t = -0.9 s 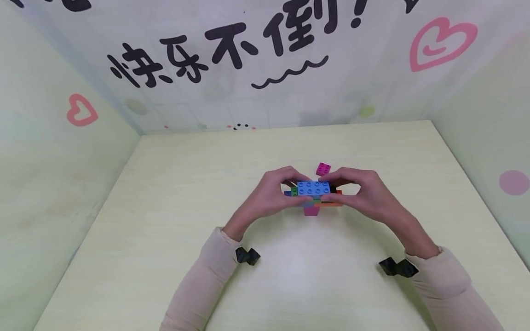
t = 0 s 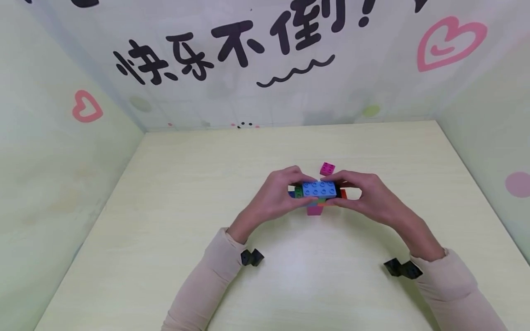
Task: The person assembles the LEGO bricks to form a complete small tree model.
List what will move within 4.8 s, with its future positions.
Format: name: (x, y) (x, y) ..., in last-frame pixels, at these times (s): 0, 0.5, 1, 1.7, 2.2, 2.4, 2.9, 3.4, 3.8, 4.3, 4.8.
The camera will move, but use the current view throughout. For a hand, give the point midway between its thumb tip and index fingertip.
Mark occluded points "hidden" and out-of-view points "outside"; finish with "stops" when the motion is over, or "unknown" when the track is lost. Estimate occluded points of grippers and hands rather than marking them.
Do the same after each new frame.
small magenta square LEGO brick: (327, 169) (327, 169) (327, 169) (327, 169) (327, 169) (327, 169) (324, 171) (333, 155) (319, 179) (317, 184) (316, 184)
right hand: (331, 196) (328, 193) (334, 193) (335, 191) (335, 192) (335, 177) (331, 173) (341, 161) (329, 184) (328, 191) (324, 190)

